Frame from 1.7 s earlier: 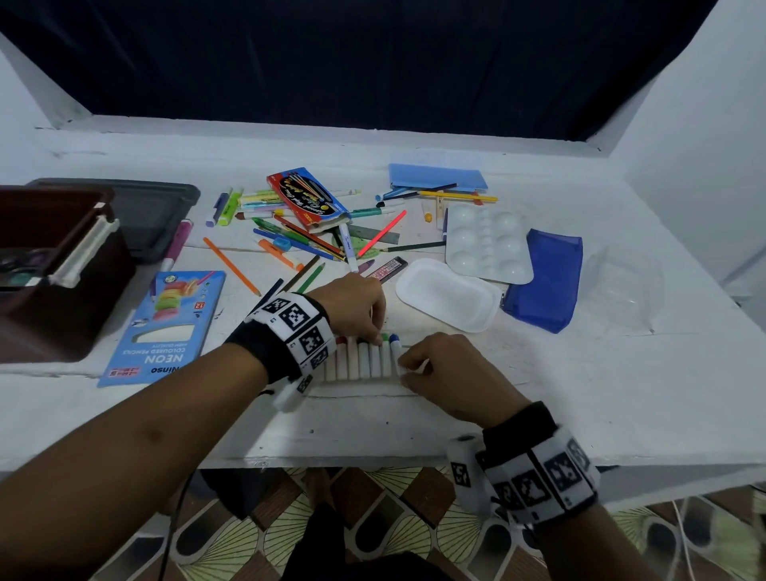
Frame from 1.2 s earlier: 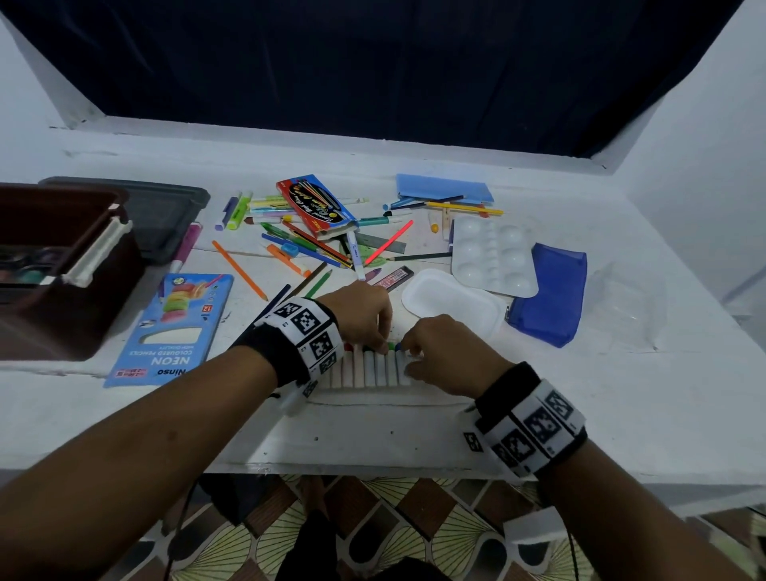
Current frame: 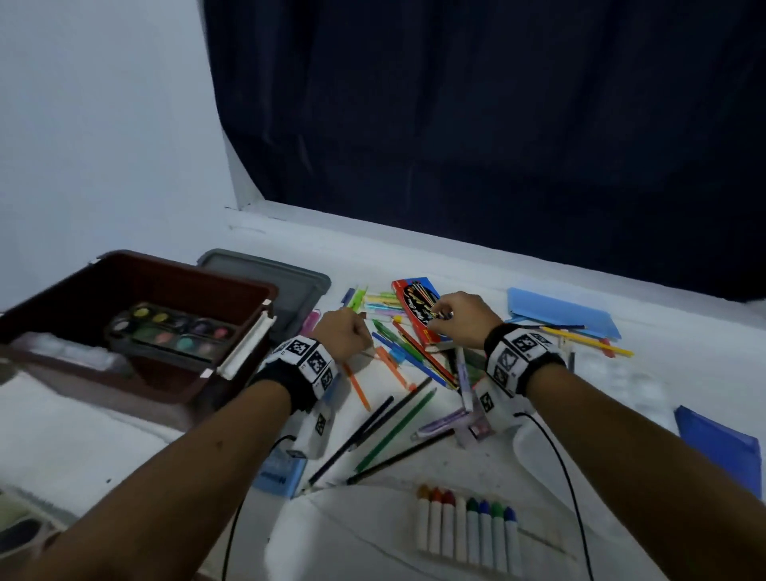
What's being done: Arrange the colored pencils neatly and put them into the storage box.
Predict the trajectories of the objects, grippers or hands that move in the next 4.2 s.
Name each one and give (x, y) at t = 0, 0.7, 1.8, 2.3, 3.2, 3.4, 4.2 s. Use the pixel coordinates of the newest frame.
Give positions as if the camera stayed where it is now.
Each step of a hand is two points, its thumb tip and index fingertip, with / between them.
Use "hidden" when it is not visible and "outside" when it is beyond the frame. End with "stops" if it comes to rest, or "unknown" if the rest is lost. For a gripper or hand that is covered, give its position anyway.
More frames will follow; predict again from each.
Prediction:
red and blue watercolor carton: (421, 307) (501, 320) (492, 323) stops
white crayon with brown tip: (373, 317) (373, 317) (373, 317) (372, 324) (516, 384) (564, 440) (604, 580)
white crayon with yellow tip: hidden hidden hidden hidden (381, 289) (458, 343) (531, 552)
left hand: (363, 341)/(368, 346) (401, 319)/(406, 319) (345, 314)/(334, 318) (344, 311)/(335, 317) (390, 289)/(389, 287) (460, 341)/(458, 332) (531, 550)/(547, 552)
right hand: (426, 323)/(432, 317) (487, 357)/(506, 337) (391, 312)/(390, 313) (382, 321)/(380, 318) (514, 404)/(508, 406) (561, 462)/(555, 458) outside

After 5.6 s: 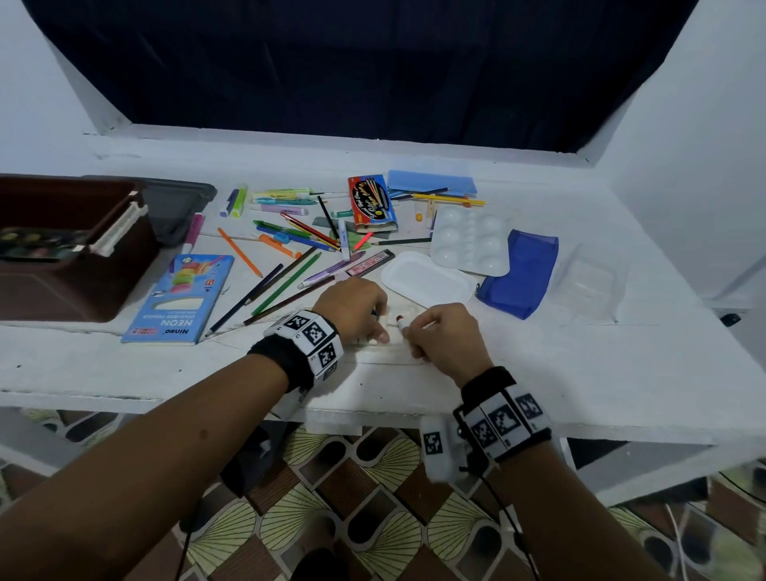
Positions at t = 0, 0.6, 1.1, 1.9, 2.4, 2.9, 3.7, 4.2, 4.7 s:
red and blue watercolor carton: (372, 201) (372, 201) (372, 201) (372, 201) (371, 197) (327, 194) (324, 199) stops
white crayon with black tip: hidden hidden hidden hidden hidden (384, 201) (389, 199) (379, 199) (408, 311)
white crayon with orange-yellow tip: (418, 212) (418, 212) (418, 212) (418, 212) (418, 212) (416, 211) (414, 209) (428, 201) (448, 281)
left hand: (391, 340)/(380, 316) (381, 329)/(379, 317) (378, 327)/(378, 315) (382, 250)/(380, 258) (396, 225)/(402, 208) (348, 215)/(347, 216) (382, 200)/(376, 196) (386, 208)/(391, 203) (413, 295)/(406, 294)
right hand: (406, 327)/(412, 336) (390, 326)/(398, 332) (390, 326)/(398, 327) (423, 233)/(425, 246) (423, 208)/(434, 201) (416, 215)/(424, 209) (420, 216)/(428, 222) (435, 208)/(436, 215) (463, 287)/(458, 289)

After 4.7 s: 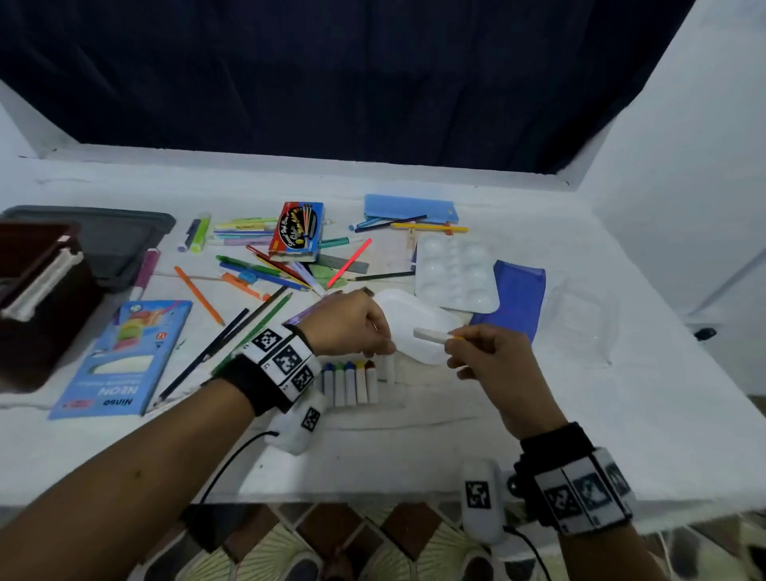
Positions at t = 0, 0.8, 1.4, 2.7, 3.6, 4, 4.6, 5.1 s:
white crayon with black tip: (390, 365) (382, 387) (378, 384) (379, 377) stops
white crayon with orange-yellow tip: (433, 335) (443, 389) (441, 389) (395, 366) (392, 366) (391, 374) stops
left hand: (395, 349)/(387, 347) (391, 365)/(386, 373) (387, 384)/(381, 368) (366, 391)/(369, 354) (364, 390)/(369, 353) (368, 389)/(370, 355) (320, 255)/(297, 255) (312, 248)/(281, 237)
right hand: (451, 343)/(446, 345) (459, 395)/(453, 399) (458, 395)/(451, 397) (417, 357)/(398, 352) (382, 368)/(388, 356) (386, 369)/(388, 362) (377, 402)/(366, 352) (378, 397)/(363, 346)

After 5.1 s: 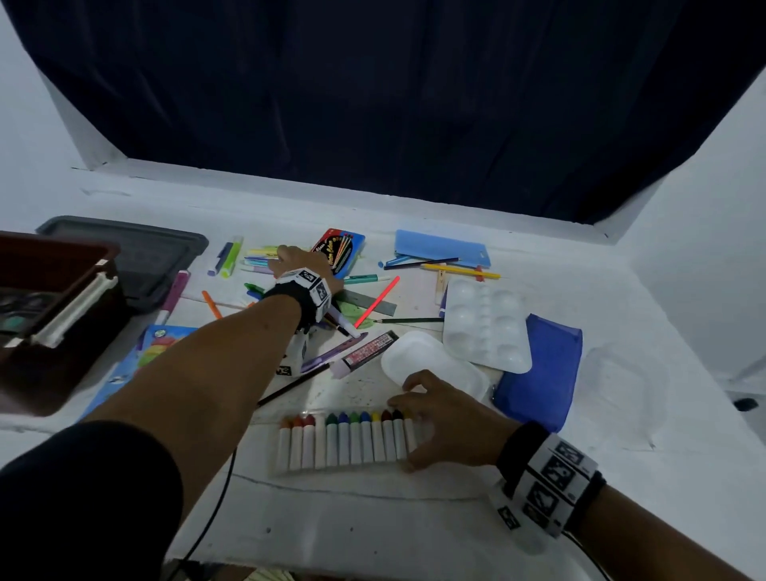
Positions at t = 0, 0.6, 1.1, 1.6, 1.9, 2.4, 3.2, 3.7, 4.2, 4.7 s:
red and blue watercolor carton: (334, 255) (325, 288) (321, 419) (340, 441) (336, 432) (242, 494) (246, 492) (266, 495) (293, 504) (325, 497)
clear tray of crayons: (345, 441) (350, 443) (391, 462) (397, 465) (390, 461) (363, 456) (370, 484) (377, 500) (370, 496) (400, 499)
left hand: (340, 285)/(310, 270) (334, 309)/(314, 277) (343, 446)/(337, 419) (300, 463)/(383, 401) (348, 471)/(372, 392) (257, 542)/(272, 438) (260, 542)/(269, 438) (276, 534)/(290, 442) (316, 547)/(314, 456) (342, 545)/(348, 447)
right hand: (400, 462)/(386, 399) (401, 475)/(408, 438) (425, 505)/(439, 466) (396, 507)/(413, 450) (397, 499)/(408, 441) (398, 500)/(402, 439) (403, 526)/(395, 448) (414, 530)/(395, 458) (384, 536)/(375, 452) (472, 503)/(466, 497)

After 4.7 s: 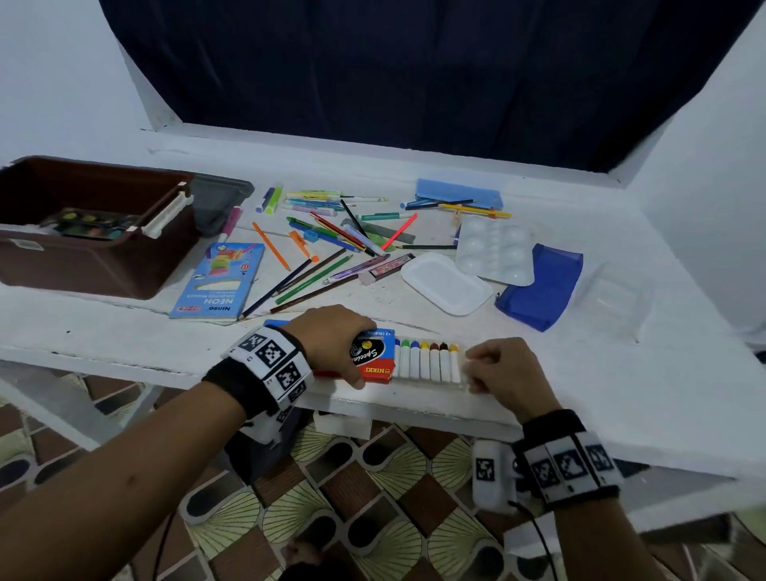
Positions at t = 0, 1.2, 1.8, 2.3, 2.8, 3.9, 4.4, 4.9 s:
red and blue watercolor carton: (356, 352) (371, 347) (289, 227) (69, 166) (74, 218) (97, 218) stops
left hand: (369, 385)/(373, 328) (333, 375)/(341, 328) (208, 268)/(209, 243) outside outside outside (237, 219)/(241, 219) (397, 291)/(398, 286)
right hand: (473, 367)/(468, 364) (391, 391)/(400, 349) (306, 257)/(306, 227) (67, 185)/(74, 153) (71, 236)/(93, 208) (42, 170)/(50, 161) (308, 257)/(311, 257) (460, 321)/(461, 319)

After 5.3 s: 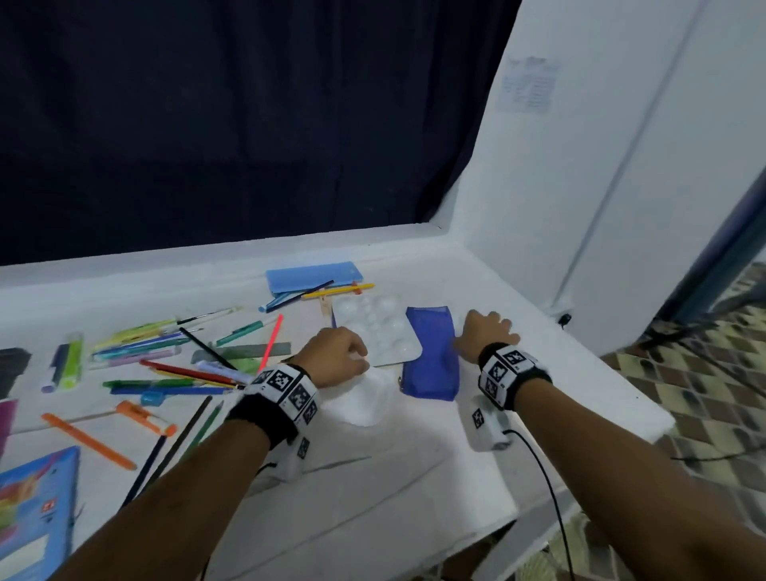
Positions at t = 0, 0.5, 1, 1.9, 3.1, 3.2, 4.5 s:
clear plastic container: (485, 314) (481, 297) (428, 323) (271, 459) (308, 440) stops
short orange cutter: (146, 418) (146, 418) (146, 418) (146, 418) (159, 429) (157, 432) (278, 450)
white and lavender pen: (225, 373) (225, 373) (225, 373) (225, 373) (225, 373) (225, 374) (355, 392)
left hand: (367, 363)/(365, 355) (387, 378)/(386, 358) (366, 324)/(372, 331) (205, 461)/(205, 465) (135, 435)/(156, 419) (124, 436)/(147, 427) (272, 454)/(271, 434)
right hand: (459, 340)/(470, 327) (472, 299)/(493, 289) (460, 309)/(435, 314) (335, 421)/(331, 412) (245, 381)/(255, 373) (242, 394)/(256, 378) (372, 430)/(376, 434)

